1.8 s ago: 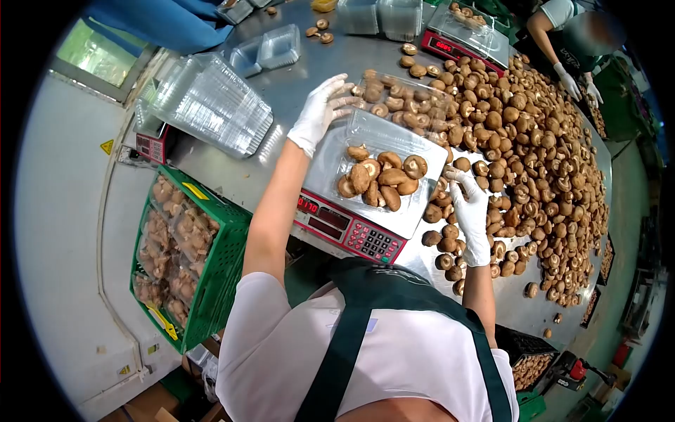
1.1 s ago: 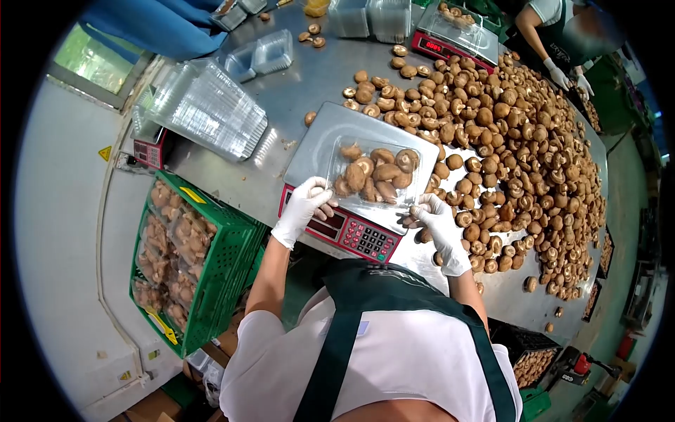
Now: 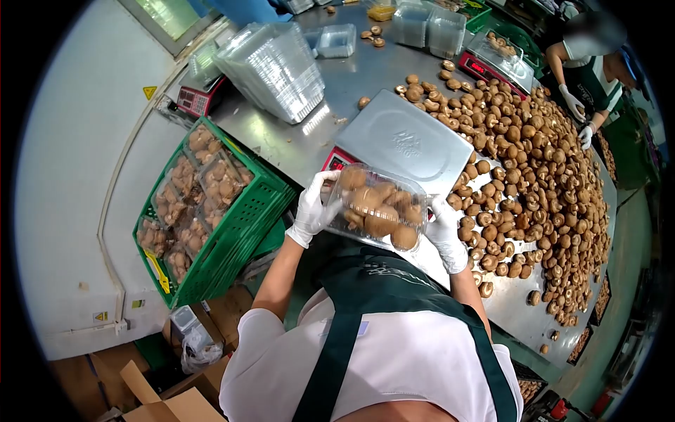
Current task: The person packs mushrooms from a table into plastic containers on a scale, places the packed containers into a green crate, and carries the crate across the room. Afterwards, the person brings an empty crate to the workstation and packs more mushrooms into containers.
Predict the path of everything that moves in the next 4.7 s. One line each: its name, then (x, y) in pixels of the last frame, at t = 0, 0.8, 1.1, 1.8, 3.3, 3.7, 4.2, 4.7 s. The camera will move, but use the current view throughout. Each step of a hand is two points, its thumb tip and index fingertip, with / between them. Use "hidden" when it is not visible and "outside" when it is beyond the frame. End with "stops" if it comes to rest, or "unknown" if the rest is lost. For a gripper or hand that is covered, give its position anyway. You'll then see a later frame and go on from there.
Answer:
clear plastic clamshell container of mushrooms: (378, 207) (176, 207) (199, 213) (216, 200) stops
clear plastic clamshell container: hidden hidden hidden (286, 64) (404, 136) (407, 143) stops
handful of brown mushrooms: hidden hidden hidden hidden hidden hidden (505, 210) (502, 228)
left hand: (344, 196)/(336, 176) (159, 210)/(161, 202) (191, 204)/(179, 214) (282, 41)/(280, 30) (391, 161)/(396, 158) (449, 216)/(457, 206) (506, 227)/(510, 212) (502, 226)/(504, 222)
right hand: (418, 210)/(423, 207) (320, 232)/(319, 219) (323, 230)/(323, 219) (375, 242)/(376, 235) (498, 247)/(498, 246) (501, 228)/(510, 225) (527, 265)/(519, 260) (524, 246)/(519, 242)

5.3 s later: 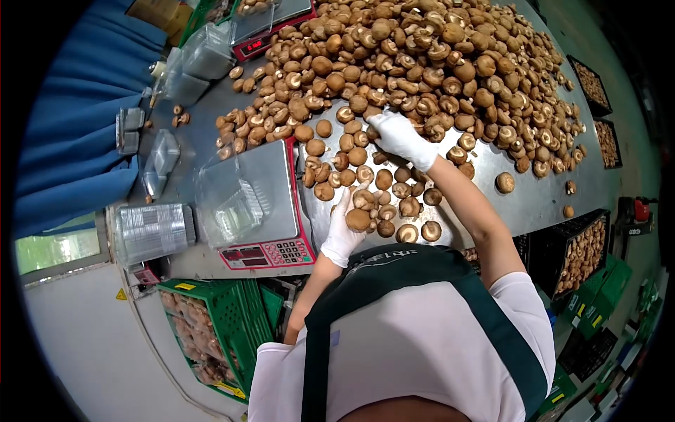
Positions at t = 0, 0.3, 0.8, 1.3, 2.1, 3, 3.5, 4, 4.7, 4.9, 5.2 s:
handful of brown mushrooms: (360, 211) (364, 210) (357, 206) (357, 206) (340, 195) (351, 206) (356, 208) (230, 214) (238, 209) stops
handful of brown mushrooms: hidden hidden hidden hidden hidden hidden hidden hidden (346, 150) (351, 148) (349, 188)
left hand: (344, 189)/(368, 183) (339, 185)/(378, 185) (331, 188)/(361, 180) (356, 199)/(373, 184) (319, 182)/(347, 166) (328, 191)/(359, 175) (342, 192)/(372, 181) (227, 213)/(209, 197) (357, 168)/(359, 151) (360, 167)/(367, 151) (344, 198)/(348, 176)
right hand: (378, 137)/(371, 122) (364, 190)/(360, 169) (370, 115)/(366, 106) (357, 178)/(352, 172) (338, 125)/(336, 113) (380, 173)/(379, 173) (380, 177)/(377, 174) (459, 209)/(457, 204) (432, 205)/(432, 192) (405, 198)/(405, 186) (370, 171)/(368, 163)

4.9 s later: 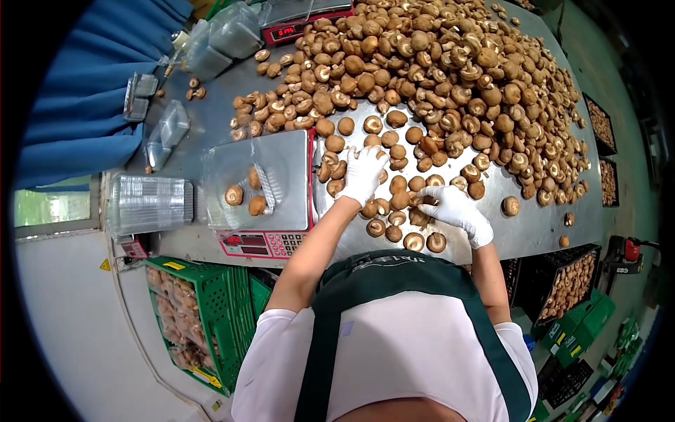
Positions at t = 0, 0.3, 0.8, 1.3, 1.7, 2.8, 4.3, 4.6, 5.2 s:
handful of brown mushrooms: (371, 150) (368, 189) (348, 209) (342, 207) (356, 190) (348, 174) (245, 186) stops
left hand: (377, 170)/(387, 156) (363, 198)/(368, 177) (346, 198)/(357, 181) (333, 175)/(356, 173) (350, 174)/(360, 168) (324, 155)/(353, 147) (246, 201)/(227, 174) (292, 185)/(286, 157) (399, 201)/(401, 186)
right hand: (421, 207)/(421, 196) (390, 176)/(389, 168) (346, 147)/(348, 138) (341, 165)/(332, 145) (357, 87)/(345, 76) (348, 78)/(347, 60) (461, 137)/(471, 129) (435, 153)/(447, 138) (429, 153)/(434, 140)

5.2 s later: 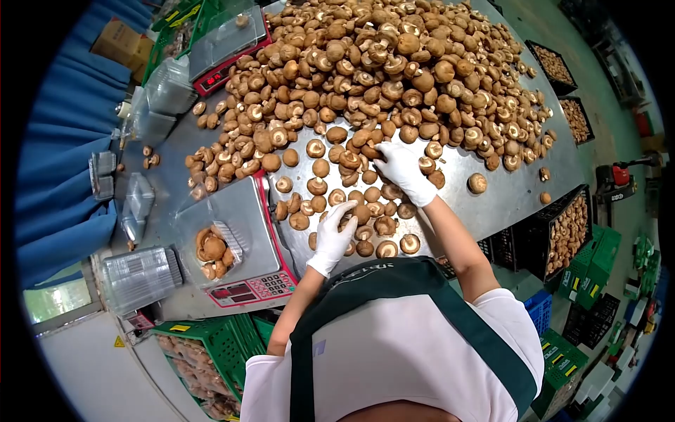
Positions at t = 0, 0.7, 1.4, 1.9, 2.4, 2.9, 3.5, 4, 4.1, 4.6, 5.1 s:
handful of brown mushrooms: (349, 216) (347, 201) (352, 209) (341, 229) (344, 233) (346, 232) (343, 231) (345, 232) (343, 233) (333, 236) (325, 248)
left hand: (355, 219)/(353, 204) (347, 208)/(334, 188) (340, 204)/(348, 192) (309, 204)/(346, 201) (313, 205)/(352, 207) (317, 204)/(358, 202) (325, 205)/(341, 211) (329, 207)/(351, 210) (330, 211)/(347, 210) (321, 215)/(336, 213) (310, 229)/(324, 226)
right hand: (374, 161)/(377, 146) (368, 188)/(365, 179) (376, 180)/(378, 161) (369, 127)/(378, 105) (362, 184)/(358, 175) (435, 112)/(452, 99) (421, 70)/(424, 51) (391, 84)/(388, 67) (372, 95)/(369, 80) (344, 134)/(336, 118) (347, 232)/(345, 205)

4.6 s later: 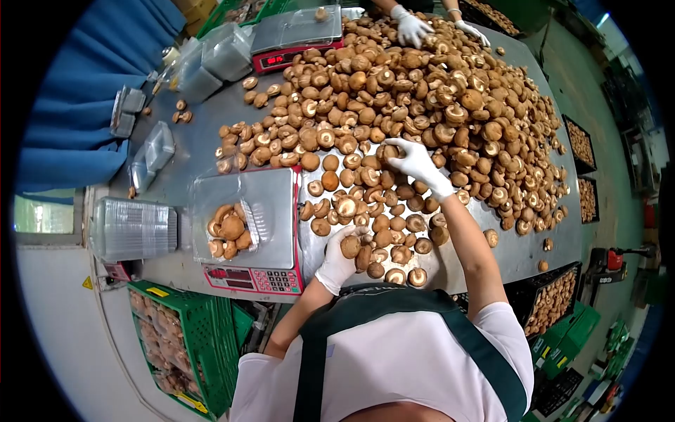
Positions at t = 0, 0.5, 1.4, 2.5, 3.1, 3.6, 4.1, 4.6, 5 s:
handful of brown mushrooms: (356, 251) (347, 257) (262, 277) (214, 232) (235, 224) (213, 228) (205, 232) (211, 228) (211, 228)
brown mushroom: hidden hidden (376, 212) (264, 196) (262, 191) (247, 193) (249, 203) stops
left hand: (350, 228)/(365, 230) (335, 238)/(349, 239) (239, 262)/(258, 265) (197, 237)/(189, 224) (231, 236)/(224, 201) (191, 237)/(187, 223) (175, 243)/(175, 231) (164, 218)/(168, 209) (175, 188)/(183, 181)
right hand: (393, 159)/(389, 142) (369, 251)/(374, 225) (362, 225)/(366, 210) (232, 222)/(239, 196) (231, 217)/(238, 193) (216, 219)/(219, 190) (215, 238)/(215, 212) (397, 232)/(402, 224) (475, 283)/(491, 285)

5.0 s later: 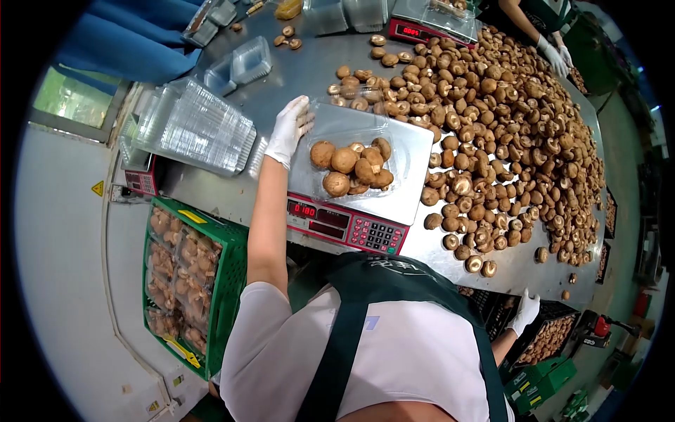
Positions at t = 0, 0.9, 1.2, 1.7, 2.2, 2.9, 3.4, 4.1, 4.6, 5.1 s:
clear plastic clamshell container: (351, 164) (353, 160) (352, 165) (297, 264) (225, 298) (156, 303) (149, 298) hidden hidden hidden
empty clear plastic clamshell container: hidden hidden hidden hidden hidden hidden (166, 121) (180, 116) (205, 24) (370, 159)
left hand: (301, 98)/(304, 97) (314, 189)/(314, 186) (317, 199)/(315, 194) (261, 258)/(248, 247) (218, 327)/(210, 294) (170, 298)/(158, 304) (180, 127)/(175, 121) (171, 114)/(172, 124) (215, 88)/(219, 79) (355, 199)/(357, 183)
right hand: (525, 288)/(533, 295) (399, 184)/(401, 177) (403, 191)/(401, 181) (337, 220)/(332, 223) (273, 303)/(261, 287) (292, 282)/(293, 272) (342, 281)/(344, 272) (398, 279)/(398, 271) (451, 276)/(450, 268) (528, 254)/(528, 250)

